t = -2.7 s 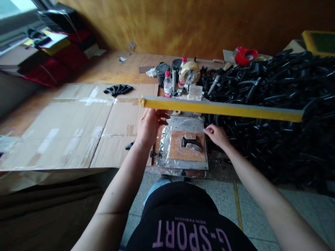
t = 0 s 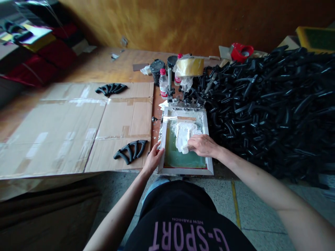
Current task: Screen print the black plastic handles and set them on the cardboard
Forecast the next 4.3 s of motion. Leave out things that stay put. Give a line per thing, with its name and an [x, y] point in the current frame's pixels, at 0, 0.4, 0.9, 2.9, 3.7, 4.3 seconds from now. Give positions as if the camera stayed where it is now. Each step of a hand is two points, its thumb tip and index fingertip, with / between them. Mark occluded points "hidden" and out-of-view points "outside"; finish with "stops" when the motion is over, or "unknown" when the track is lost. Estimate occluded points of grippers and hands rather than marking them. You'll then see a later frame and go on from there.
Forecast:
screen printing frame: [185, 141] [186, 142] [217, 104] [186, 141] [186, 141] [219, 106]
ink squeegee: [191, 146] [188, 131] [191, 91] [191, 91] [186, 153] [190, 92]
left hand: [164, 149]/[161, 142] [163, 148]/[160, 141] [146, 103]/[160, 104] [163, 151]/[159, 142] [163, 150]/[161, 144] [141, 99]/[159, 103]
right hand: [191, 147]/[191, 149] [185, 137]/[183, 132] [201, 132]/[203, 134] [196, 122]/[199, 108] [187, 149]/[187, 150] [204, 125]/[207, 127]

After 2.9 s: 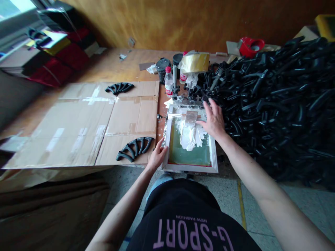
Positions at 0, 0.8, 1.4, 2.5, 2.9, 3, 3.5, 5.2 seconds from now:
screen printing frame: [191, 139] [190, 139] [225, 104] [189, 100] stops
ink squeegee: [191, 118] [190, 149] [195, 88] stops
black plastic handle: [148, 144] [148, 144] hidden [142, 140] [139, 136] [138, 136] [139, 136] [126, 99]
black plastic handle: [142, 145] [142, 145] hidden [134, 145] [131, 137] [132, 137] [132, 136] [122, 99]
black plastic handle: [136, 146] [136, 146] hidden [127, 150] [126, 139] [126, 138] [126, 136] [117, 99]
black plastic handle: [130, 150] [130, 150] hidden [120, 155] [119, 141] [119, 140] [117, 138] [112, 100]
black plastic handle: [125, 156] [125, 156] hidden [106, 163] [100, 142] [100, 141] [97, 139] [88, 83]
black plastic handle: hidden hidden [193, 140] [146, 139] [145, 138] [145, 138] [147, 138] hidden
left hand: [168, 147]/[164, 139] [168, 146]/[165, 141] [147, 95]/[164, 99] [119, 159]/[128, 166] [116, 141]/[117, 148] [116, 142]/[116, 149] [135, 144]/[130, 139] [112, 107]/[108, 103]
right hand: [201, 119]/[204, 106] [191, 146]/[191, 147] [209, 123]/[212, 125] [137, 152]/[140, 149] [133, 147]/[135, 142] [133, 147]/[135, 141] [134, 146]/[136, 141] [146, 130]/[145, 129]

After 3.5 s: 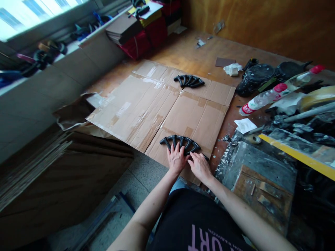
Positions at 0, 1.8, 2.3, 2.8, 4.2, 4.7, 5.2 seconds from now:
screen printing frame: [298, 153] [298, 153] [298, 153] [298, 153] [298, 153] [298, 153] outside
black plastic handle: [194, 147] [192, 97] stops
black plastic handle: [188, 144] [187, 94] stops
black plastic handle: [182, 142] [183, 92] stops
black plastic handle: [174, 140] [177, 91] stops
black plastic handle: [166, 142] [175, 75] [174, 72] [172, 77] hidden [202, 114] [202, 114]
black plastic handle: [205, 158] hidden hidden hidden [228, 191] [243, 213] [243, 213]
black plastic handle: hidden hidden hidden hidden outside outside [296, 224]
left hand: [189, 155]/[184, 147] [178, 101]/[176, 95] [178, 101]/[176, 95] [178, 100]/[175, 95] [200, 169]/[196, 165] [199, 172]/[195, 167] outside
right hand: [189, 159]/[191, 152] [198, 140]/[196, 136] unknown

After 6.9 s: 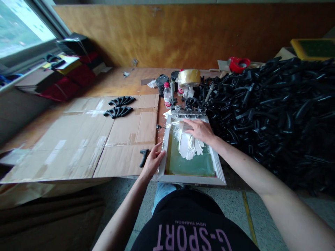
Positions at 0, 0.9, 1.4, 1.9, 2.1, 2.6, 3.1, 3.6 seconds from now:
screen printing frame: [191, 149] [199, 108] [199, 108] [199, 108] [199, 108] [192, 148] [188, 147] [189, 148]
ink squeegee: [188, 126] hidden hidden hidden hidden [190, 121] [190, 151] [190, 147]
black plastic handle: hidden [147, 149] [142, 155] [138, 159] stops
black plastic handle: hidden hidden hidden [223, 132] [188, 149] hidden hidden hidden
left hand: [165, 151]/[163, 144] [157, 152]/[160, 157] unknown
right hand: [187, 131]/[184, 122] [206, 147]/[204, 147] [229, 137]/[227, 130] [221, 136]/[217, 133] [197, 147]/[192, 146] [213, 140]/[209, 137] [193, 150]/[190, 152] [190, 148]/[186, 147]

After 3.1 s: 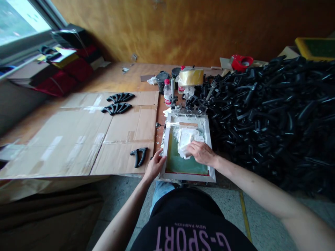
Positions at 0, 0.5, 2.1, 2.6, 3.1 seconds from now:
screen printing frame: [187, 146] [188, 148] [199, 105] [204, 119] [190, 147]
ink squeegee: [189, 150] [189, 146] hidden [193, 104] [193, 104]
black plastic handle: hidden hidden [219, 140] [186, 147] hidden
right hand: [193, 149]/[190, 151] [189, 148]/[186, 146] [216, 143]/[213, 138] [188, 147]/[187, 147] [214, 131]/[213, 128]

